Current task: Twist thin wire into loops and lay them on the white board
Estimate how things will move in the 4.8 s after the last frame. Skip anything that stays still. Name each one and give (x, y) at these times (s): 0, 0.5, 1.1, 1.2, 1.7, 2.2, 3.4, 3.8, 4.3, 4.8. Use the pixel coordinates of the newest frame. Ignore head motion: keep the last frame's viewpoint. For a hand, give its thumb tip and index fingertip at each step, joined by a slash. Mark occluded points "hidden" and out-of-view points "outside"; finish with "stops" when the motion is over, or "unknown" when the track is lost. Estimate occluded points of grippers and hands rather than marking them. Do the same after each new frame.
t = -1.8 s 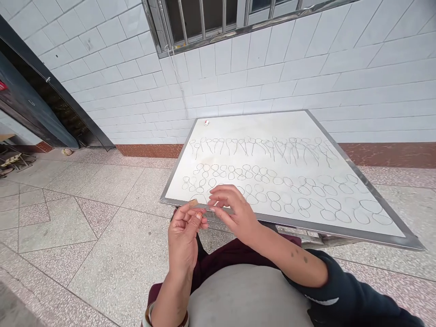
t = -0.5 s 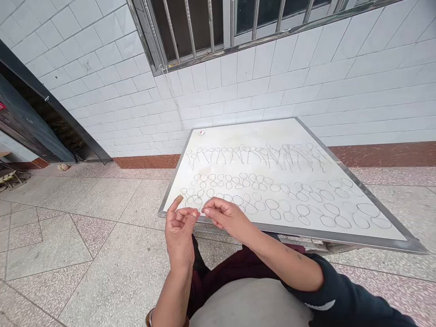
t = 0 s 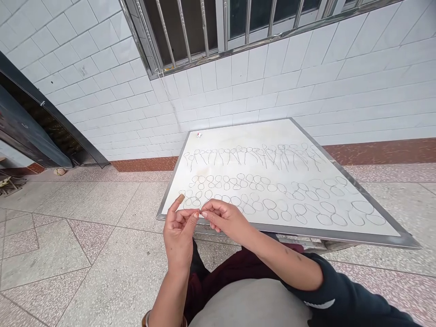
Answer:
thin twisted wire loop: (200, 213) (200, 216) (200, 222) (203, 222) (200, 219) (202, 221) (210, 223) stops
left hand: (197, 213)/(182, 196) (186, 207)/(170, 194) (185, 208)/(172, 193) (185, 208)/(172, 194) (191, 208)/(177, 196) (190, 210)/(175, 198) (207, 218)/(188, 196) (206, 220)/(194, 198) (205, 225)/(195, 202) (206, 223)/(192, 201)
right hand: (202, 213)/(202, 217) (212, 210)/(213, 210) (212, 225)/(217, 226) (214, 224)/(218, 225) (209, 224)/(205, 226) (218, 230)/(210, 233) (211, 222)/(209, 220) (211, 221)/(213, 222) stops

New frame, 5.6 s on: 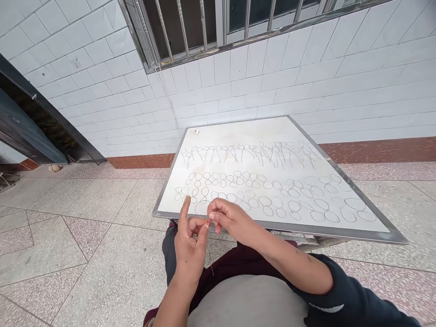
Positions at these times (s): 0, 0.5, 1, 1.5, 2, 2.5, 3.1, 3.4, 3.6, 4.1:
thin twisted wire loop: (210, 221) (213, 217) (207, 215) (198, 208) (206, 225) (202, 225) (206, 230) (205, 229) (203, 226) (207, 225)
left hand: (209, 222)/(187, 198) (208, 224)/(192, 200) (203, 219)/(182, 200) (193, 219)/(184, 198) (204, 219)/(192, 193) (196, 219)/(184, 203) (203, 228)/(188, 206) (200, 227)/(188, 208) (198, 222)/(185, 207) (203, 219)/(193, 201)
right hand: (210, 214)/(211, 218) (212, 208)/(213, 211) (209, 205)/(209, 209) (200, 204)/(201, 207) (205, 220)/(201, 222) (211, 224)/(207, 226) (210, 230)/(207, 234) (212, 229)/(207, 231) (214, 224)/(207, 227) (213, 225)/(209, 230)

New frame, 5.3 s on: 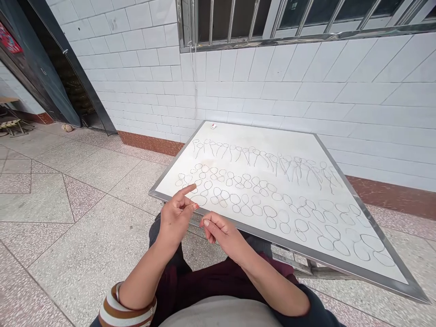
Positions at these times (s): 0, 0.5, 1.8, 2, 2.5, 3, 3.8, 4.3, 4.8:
thin twisted wire loop: (201, 216) (189, 221) (195, 222) (196, 222) (201, 222) (209, 207) (208, 211) (200, 216) (195, 200)
left hand: (197, 204)/(195, 185) (182, 203)/(180, 187) (196, 222)/(190, 202) (199, 225)/(191, 204) (205, 228)/(198, 204) (210, 229)/(203, 211) (208, 228)/(201, 210) (203, 225)/(193, 210) (200, 224)/(195, 213)
right hand: (203, 220)/(201, 228) (203, 235)/(201, 244) (196, 215)/(193, 213) (196, 219)/(194, 217) (200, 214)/(202, 216) (206, 200)/(208, 202) (203, 204)/(206, 204) (197, 210)/(196, 211) (194, 198)/(194, 201)

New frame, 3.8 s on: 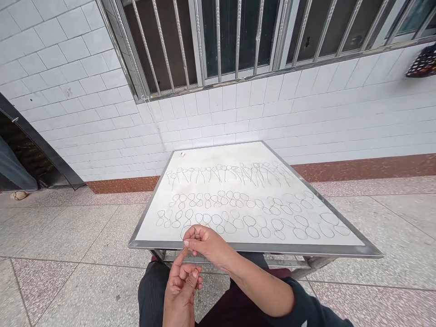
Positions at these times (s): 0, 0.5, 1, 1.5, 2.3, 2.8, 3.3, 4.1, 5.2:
thin twisted wire loop: (188, 250) (181, 259) (177, 242) (169, 197) (166, 194) (167, 190) stops
thin twisted wire loop: (175, 200) (175, 200) (175, 200) (175, 200) (175, 200) (175, 200) (175, 200) (173, 201) (168, 266)
left hand: (196, 269)/(186, 249) (190, 266)/(179, 251) (188, 267)/(182, 255) (186, 279)/(182, 275) (180, 279)/(185, 274) (192, 277)/(191, 273) (193, 280)/(194, 275) (192, 275)/(195, 273) (171, 272)/(167, 259)
right hand: (183, 243)/(187, 242) (179, 253)/(180, 253) (176, 239)/(177, 241) (165, 194)/(167, 194) (161, 191)/(165, 191) (149, 248)/(150, 251) (166, 237)/(163, 239) (176, 205)/(174, 204) (173, 266)/(174, 263)

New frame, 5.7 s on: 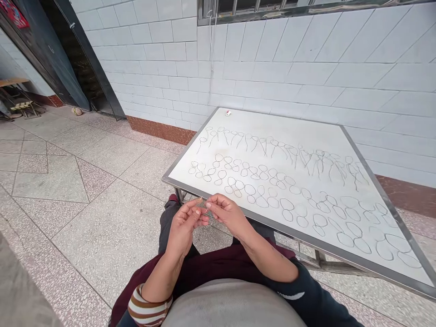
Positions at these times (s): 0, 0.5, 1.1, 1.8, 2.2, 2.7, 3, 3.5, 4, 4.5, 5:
thin twisted wire loop: (203, 206) (204, 208) (205, 211) (198, 209) (199, 210) (196, 209) (194, 205) (197, 205) (198, 206) (198, 210) (201, 211)
left hand: (201, 210)/(202, 202) (204, 212)/(203, 202) (206, 214)/(205, 201) (197, 208)/(192, 198) (196, 208)/(190, 198) (194, 208)/(190, 200) (193, 207)/(188, 198) (196, 209)/(191, 199) (194, 208)/(188, 198) (193, 209)/(184, 195) (192, 208)/(184, 194)
right hand: (206, 203)/(207, 206) (206, 204)/(206, 208) (204, 206)/(202, 213) (204, 208)/(202, 211) (203, 209)/(203, 215) (203, 211)/(202, 216) (201, 212)/(201, 217) (204, 208)/(202, 215) (204, 208)/(202, 212) (205, 211)/(204, 214) (215, 217)/(206, 215)

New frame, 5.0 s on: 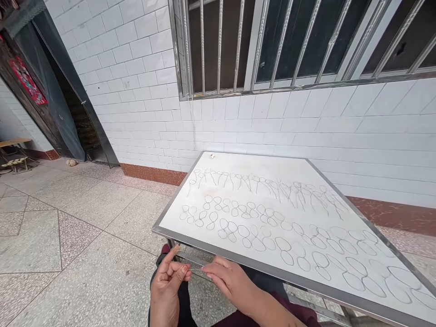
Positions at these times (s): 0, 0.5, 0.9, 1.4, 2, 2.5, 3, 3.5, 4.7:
thin twisted wire loop: (195, 268) (217, 245) (236, 244) (252, 230) (249, 245) (239, 248) (229, 250) (230, 248) (244, 270)
left hand: (185, 265)/(177, 247) (205, 231)/(198, 216) (217, 226)/(211, 212) (250, 223)/(237, 205) (247, 236)/(236, 218) (238, 244)/(228, 224) (222, 237)/(213, 221) (227, 241)/(219, 223) (241, 255)/(234, 233)
right hand: (212, 274)/(202, 273) (242, 250)/(232, 252) (274, 256)/(263, 264) (259, 230)/(254, 232) (257, 248)/(248, 247) (249, 249)/(238, 249) (241, 258)/(237, 261) (238, 257)/(232, 252) (236, 249)/(235, 252)

